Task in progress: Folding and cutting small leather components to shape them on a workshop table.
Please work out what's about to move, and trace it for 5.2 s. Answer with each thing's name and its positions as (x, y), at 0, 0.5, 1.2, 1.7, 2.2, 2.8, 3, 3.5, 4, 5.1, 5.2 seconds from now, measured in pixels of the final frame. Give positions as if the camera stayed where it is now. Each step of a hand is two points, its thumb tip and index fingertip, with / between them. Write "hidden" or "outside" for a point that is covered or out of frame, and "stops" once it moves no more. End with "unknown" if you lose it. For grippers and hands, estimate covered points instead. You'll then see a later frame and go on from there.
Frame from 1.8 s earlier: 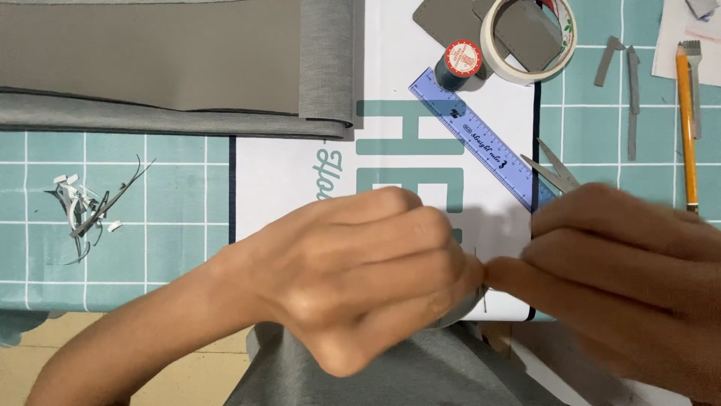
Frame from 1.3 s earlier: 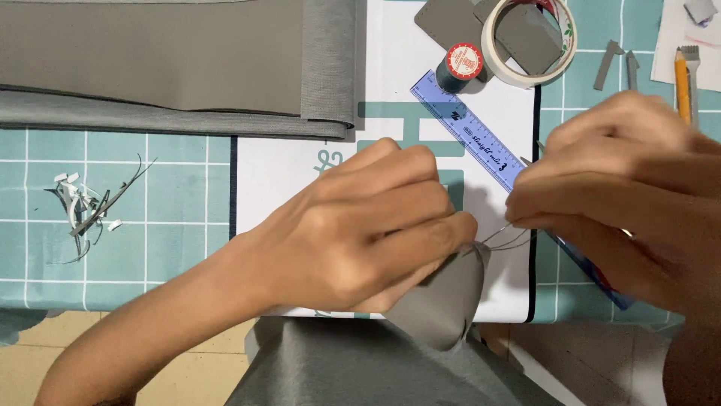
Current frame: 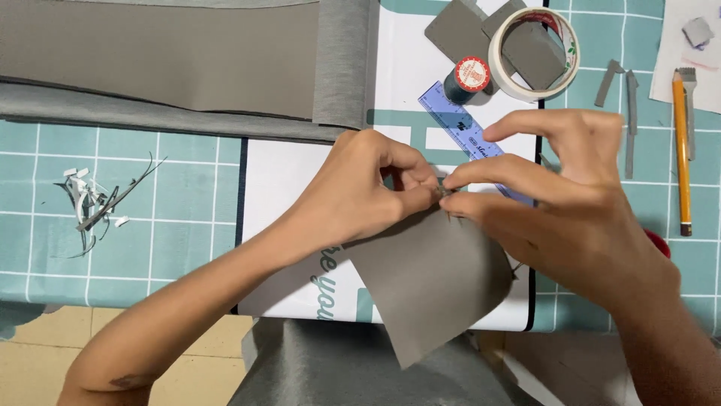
gray stitched leather piece: (430, 276) (420, 231) (429, 213) (425, 219) (417, 230) (413, 225) stops
sewing needle with dark thread: (444, 194) hidden hidden (485, 193) (471, 191) (456, 189) (435, 183) (425, 178) stops
left hand: (429, 190)/(418, 210) (406, 162)/(405, 176) (426, 157)/(420, 167) (415, 166)/(422, 154) (422, 174)/(426, 168) (410, 176)/(410, 162) (407, 171)/(412, 161) stops
right hand: (469, 183)/(452, 208) (466, 223)/(459, 237) (502, 213)/(501, 212) (485, 198)/(485, 198) (486, 201)/(477, 203) (459, 189)/(452, 182) (441, 188)/(438, 192) (432, 185)/(433, 190) stops

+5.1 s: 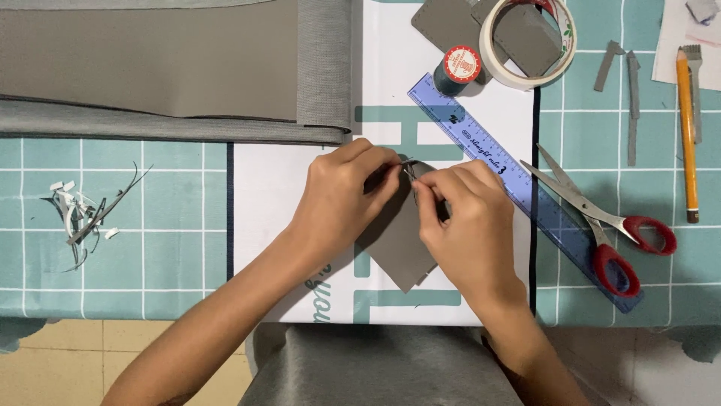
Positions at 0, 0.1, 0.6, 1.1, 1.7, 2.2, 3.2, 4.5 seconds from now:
gray stitched leather piece: (401, 229) (401, 229) (403, 229) (406, 228) (407, 227) (444, 213) (448, 192) (467, 198)
left hand: (394, 167)/(397, 162) (394, 167)/(397, 162) (394, 167)/(395, 163) (397, 164)/(397, 163) (397, 165)/(398, 161) (430, 189)/(439, 204) (450, 204)/(445, 192) (465, 233)/(465, 224)
right hand: (423, 182)/(422, 188) (420, 180)/(420, 186) (423, 177)/(422, 183) (422, 175)/(420, 182) (420, 174)/(418, 181) (459, 191)/(453, 215) (458, 198)/(456, 197) (476, 221)/(475, 226)

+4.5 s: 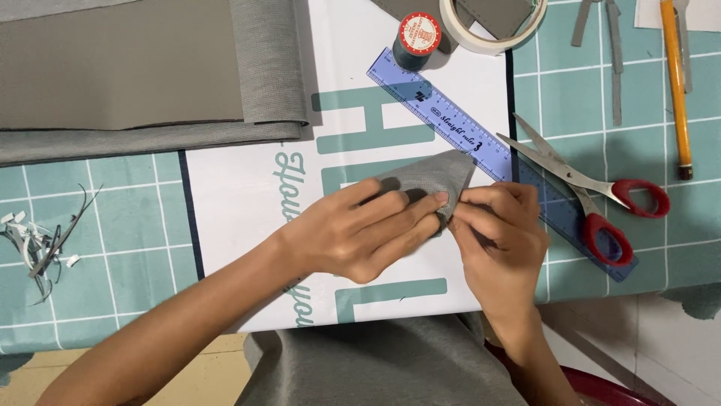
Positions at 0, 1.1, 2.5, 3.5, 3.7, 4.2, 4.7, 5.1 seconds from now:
gray stitched leather piece: (430, 186) (438, 185) (424, 258) (409, 266) (414, 259) (409, 224) (374, 209) (372, 159)
sewing needle with dark thread: hidden (455, 195) (472, 45) (442, 50) (450, 43) (463, 70) (484, 102) (495, 118)
left hand: (430, 225)/(431, 214) (431, 224)/(437, 210) (425, 184)/(424, 185) (423, 190)/(426, 172) (415, 189)/(420, 163) (400, 173)/(397, 163) (405, 170)/(396, 153) (427, 209)/(423, 162)
right hand: (451, 205)/(449, 211) (458, 199)/(466, 194) (485, 51)/(478, 65) (447, 62)/(438, 63) (456, 53)/(441, 51) (465, 91)/(452, 83) (475, 125)/(471, 120) (491, 127)/(485, 123)

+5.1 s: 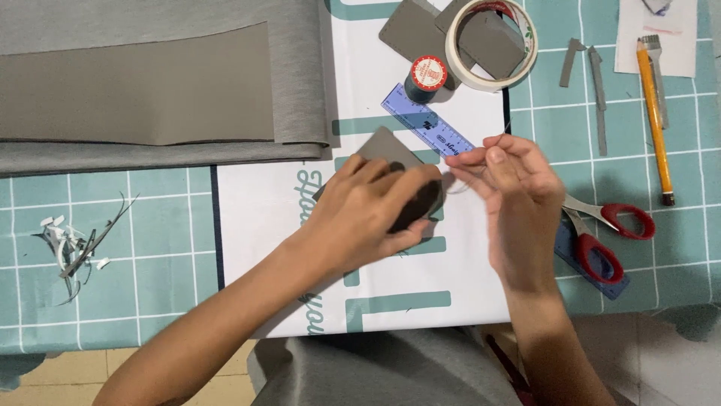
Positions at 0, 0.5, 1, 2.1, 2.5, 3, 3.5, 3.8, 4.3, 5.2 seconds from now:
gray stitched leather piece: (388, 175) (386, 184) (386, 184) (436, 232) (459, 241) (475, 230) (418, 179) (407, 162) (392, 156) (423, 186)
sewing needle with dark thread: (496, 142) (486, 185) (495, 199) (532, 125) (558, 116) (548, 116) (585, 142) (594, 190) (535, 218) (508, 240)
left hand: (435, 220)/(433, 178) (389, 237)/(377, 206) (419, 229)/(451, 212) (477, 247)/(450, 228) (482, 261)/(464, 223) (477, 250)/(450, 187) (453, 241)/(441, 210) (429, 227)/(412, 211) (415, 209)/(401, 189) (410, 207)/(395, 180)
right hand: (492, 149)/(487, 146) (488, 190)/(484, 193) (488, 213)/(483, 207) (509, 150)/(499, 155) (526, 144)/(517, 149) (519, 159)/(508, 156) (561, 183)/(541, 182) (569, 218)/(550, 212) (527, 234)/(510, 227) (507, 247)/(486, 240)

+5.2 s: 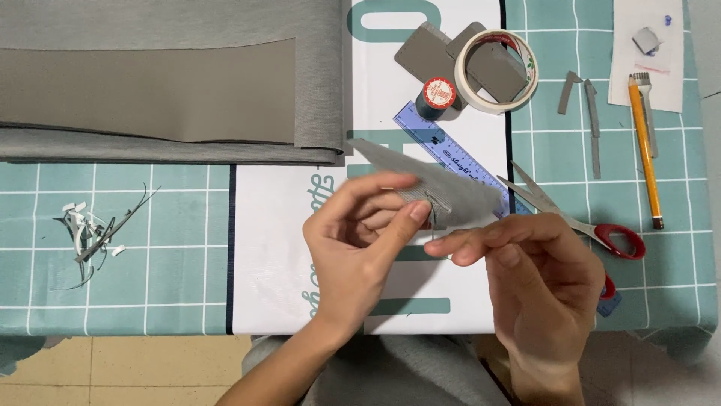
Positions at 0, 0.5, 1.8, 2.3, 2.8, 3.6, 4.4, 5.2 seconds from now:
gray stitched leather piece: (434, 189) (387, 152) (411, 182) (408, 172) (409, 195) (404, 161) (413, 191) (426, 235)
sewing needle with dark thread: (509, 239) hidden (480, 197) (458, 226) (468, 222) (525, 252) (511, 184) (494, 185)
left hand: (422, 207)/(409, 182) (391, 184)/(373, 170) (424, 215)/(433, 201) (431, 214)/(421, 201) (412, 220)/(432, 205) (424, 202)/(396, 217) (455, 223)/(456, 200) (412, 209)/(423, 203)
right hand: (508, 245)/(490, 239) (497, 251)/(476, 248) (487, 210)/(480, 207) (475, 218)/(481, 231) (488, 211)/(487, 221) (517, 256)/(503, 256) (521, 178)/(513, 177) (499, 187)/(492, 187)

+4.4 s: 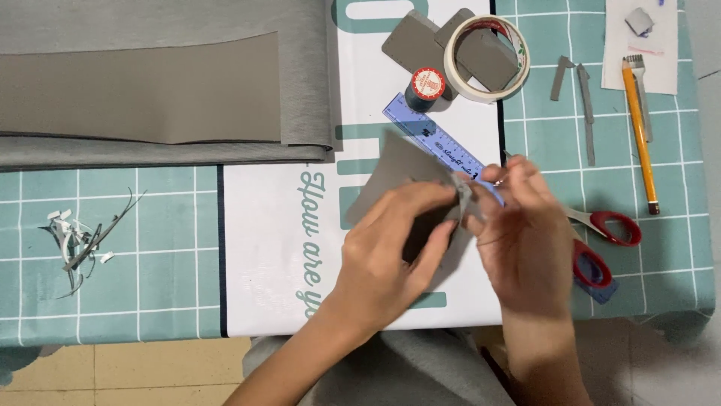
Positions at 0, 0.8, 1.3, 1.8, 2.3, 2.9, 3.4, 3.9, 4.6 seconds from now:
gray stitched leather piece: (403, 186) (419, 230) (416, 239) (404, 245) (391, 236) stops
sewing needle with dark thread: (504, 175) (487, 176) (520, 179) (451, 187) (431, 167) (397, 135) (382, 114) (384, 118) (386, 120)
red-handled scissors: (567, 213) (567, 213) (567, 213) (567, 213) (567, 213) (571, 225) (442, 237) (436, 232) (432, 228)
left hand: (446, 218)/(446, 194) (403, 204)/(414, 198) (407, 210)/(411, 218) (386, 203)/(411, 193) (431, 166)/(433, 167) (407, 145)/(405, 150) (394, 129)/(401, 128) stops
right hand: (514, 169)/(506, 167) (492, 179)/(485, 179) (516, 190)/(510, 185) (470, 174)/(466, 173) (535, 206)/(544, 163) (592, 266)/(595, 226) (525, 344)/(429, 289) (519, 312)/(432, 285) (516, 320)/(441, 282)

